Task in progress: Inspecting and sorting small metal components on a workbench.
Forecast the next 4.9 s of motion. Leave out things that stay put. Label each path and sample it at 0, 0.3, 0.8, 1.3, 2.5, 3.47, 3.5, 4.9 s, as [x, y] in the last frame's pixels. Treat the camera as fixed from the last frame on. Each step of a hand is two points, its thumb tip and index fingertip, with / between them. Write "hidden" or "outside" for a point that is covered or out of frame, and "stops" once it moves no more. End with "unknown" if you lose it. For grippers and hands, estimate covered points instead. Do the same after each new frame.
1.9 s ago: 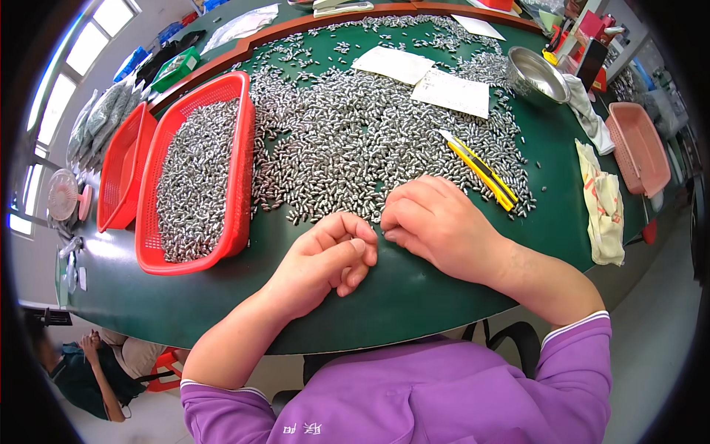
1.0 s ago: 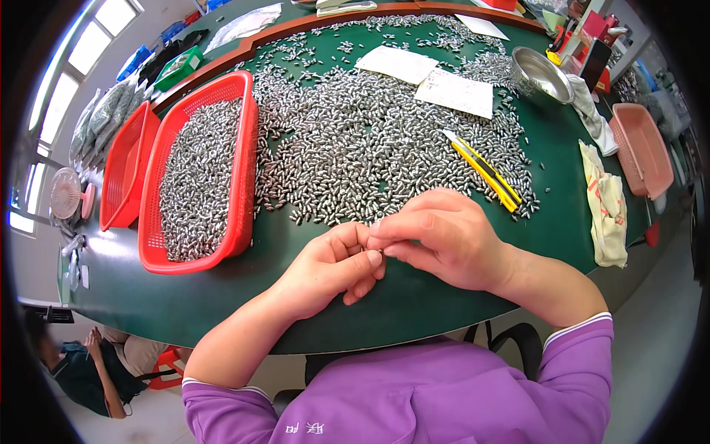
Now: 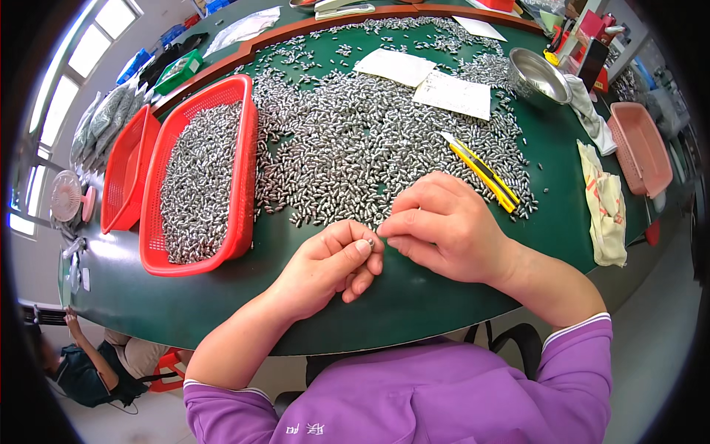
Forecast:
yellow utility knife: [481, 171] [481, 171] [481, 171] [481, 171] [481, 171] [461, 171] [449, 195] [403, 267]
small silver metal bead: hidden hidden hidden [388, 241] [369, 243] [361, 251] [360, 254] [362, 259]
left hand: [366, 239]/[376, 244] [362, 242]/[374, 239] [370, 255]/[379, 244] [373, 254]/[380, 248] [362, 238]/[371, 245] [355, 259]/[348, 251] [355, 263]/[348, 253] [354, 269]/[344, 266]
right hand: [397, 238]/[390, 231] [411, 222]/[411, 214] [402, 239]/[401, 229] [395, 248]/[388, 228] [397, 239]/[387, 227] [454, 181]/[450, 158] [444, 203]/[437, 178] [398, 272]/[384, 257]

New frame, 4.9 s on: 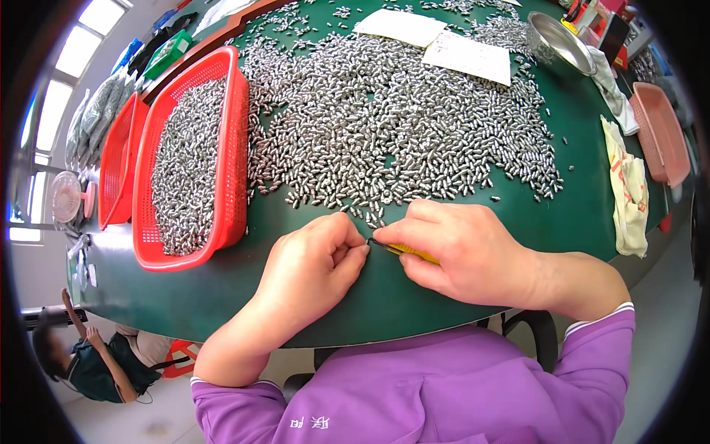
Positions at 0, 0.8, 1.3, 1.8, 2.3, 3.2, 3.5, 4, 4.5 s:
yellow utility knife: [415, 252] [453, 169] [480, 156] stops
small silver metal bead: [368, 241] [365, 229] [360, 215] [363, 218] [333, 202] [306, 196] hidden hidden hidden
left hand: [359, 252]/[349, 250] [358, 240]/[350, 232] [354, 220]/[358, 211] [358, 219]/[364, 212] [328, 195]/[331, 211] [296, 201]/[307, 193] [318, 207]/[327, 189] [376, 235]/[379, 238] [372, 230]/[380, 234]
right hand: [409, 257]/[393, 241] [438, 175]/[419, 146] [407, 220]/[376, 203] [401, 224]/[374, 214] [405, 244]/[364, 251] [404, 225]/[394, 219] [397, 233]/[400, 222] [393, 240]/[394, 225] [393, 230]/[387, 215]

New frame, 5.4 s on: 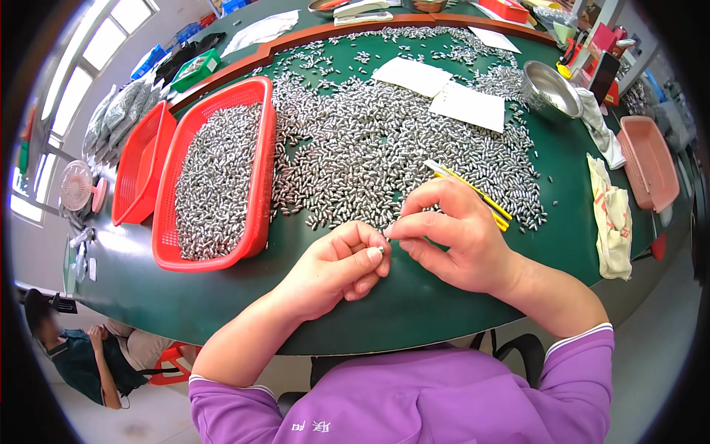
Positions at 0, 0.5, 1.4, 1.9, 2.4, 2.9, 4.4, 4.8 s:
small silver metal bead: hidden hidden [391, 254] [386, 253] [376, 245] hidden hidden hidden
left hand: [376, 247]/[381, 249] [370, 242]/[379, 241] [385, 255]/[389, 260] [383, 252]/[389, 257] [369, 245]/[386, 244] [367, 246]/[383, 241] [356, 248]/[352, 245] [339, 219]/[339, 218]
right hand: [406, 243]/[399, 233] [410, 237]/[406, 228] [399, 259]/[394, 248] [404, 239]/[397, 226] [413, 229]/[409, 221] [411, 244]/[411, 234] [376, 258]/[389, 244] [369, 237]/[381, 223]

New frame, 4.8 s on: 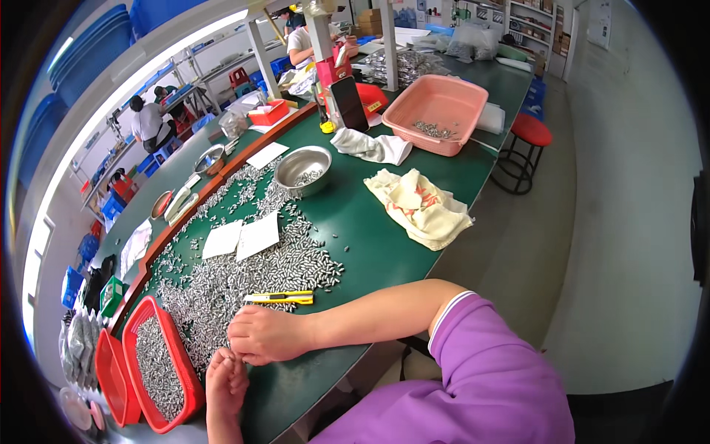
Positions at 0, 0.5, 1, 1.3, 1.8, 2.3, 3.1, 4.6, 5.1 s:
yellow utility knife: [281, 297] [281, 297] [281, 297] [278, 299] [265, 290] [286, 373] [278, 376] [264, 277] [264, 277]
small silver metal bead: hidden hidden hidden hidden [269, 374] [267, 378] [269, 377] [245, 352] [244, 354]
left hand: [226, 359]/[228, 358] [226, 366]/[230, 360] [231, 374]/[238, 378] [244, 376]/[243, 378] [268, 380]/[261, 380] [267, 382]/[261, 384] [268, 382]/[259, 384] [233, 351]/[245, 356] [240, 357]/[248, 355]
right hand: [244, 360]/[243, 349] [241, 376]/[234, 367] [253, 377]/[254, 370] [294, 296]/[293, 290] [269, 300]/[268, 289] [296, 377]/[285, 368] [286, 380]/[272, 374] [249, 354]/[243, 346] [244, 341]/[233, 339]

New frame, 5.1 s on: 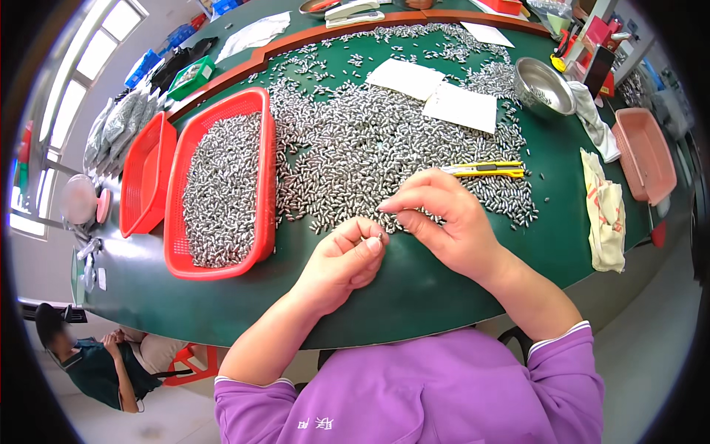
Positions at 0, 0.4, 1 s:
left hand: [375, 239]/[383, 240] [369, 232]/[381, 236] [352, 221]/[367, 218]
right hand: [396, 223]/[386, 213] [406, 226]/[394, 221] [397, 234]/[397, 228]

